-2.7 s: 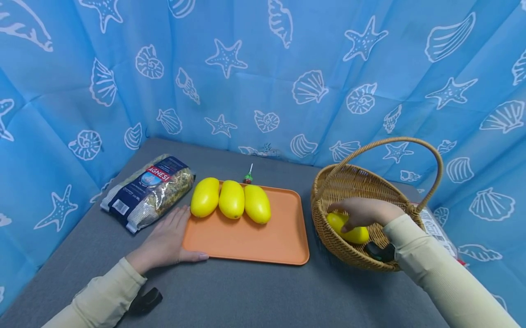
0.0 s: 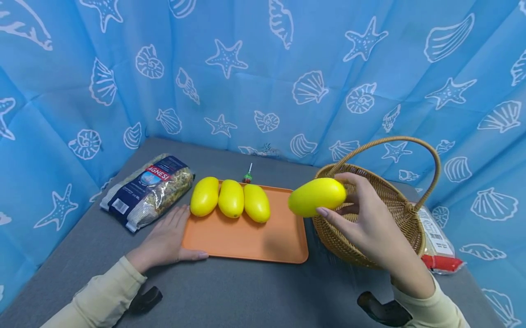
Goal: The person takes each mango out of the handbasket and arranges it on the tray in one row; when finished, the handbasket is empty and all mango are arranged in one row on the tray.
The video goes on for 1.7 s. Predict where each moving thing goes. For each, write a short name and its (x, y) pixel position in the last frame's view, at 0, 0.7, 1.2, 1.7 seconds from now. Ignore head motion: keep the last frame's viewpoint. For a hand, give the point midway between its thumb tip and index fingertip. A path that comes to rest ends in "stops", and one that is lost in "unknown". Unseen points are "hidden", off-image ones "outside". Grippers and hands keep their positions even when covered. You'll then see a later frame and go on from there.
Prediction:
yellow mango: (317, 197) (285, 205) (283, 206) (279, 203)
right hand: (333, 194) (289, 209) stops

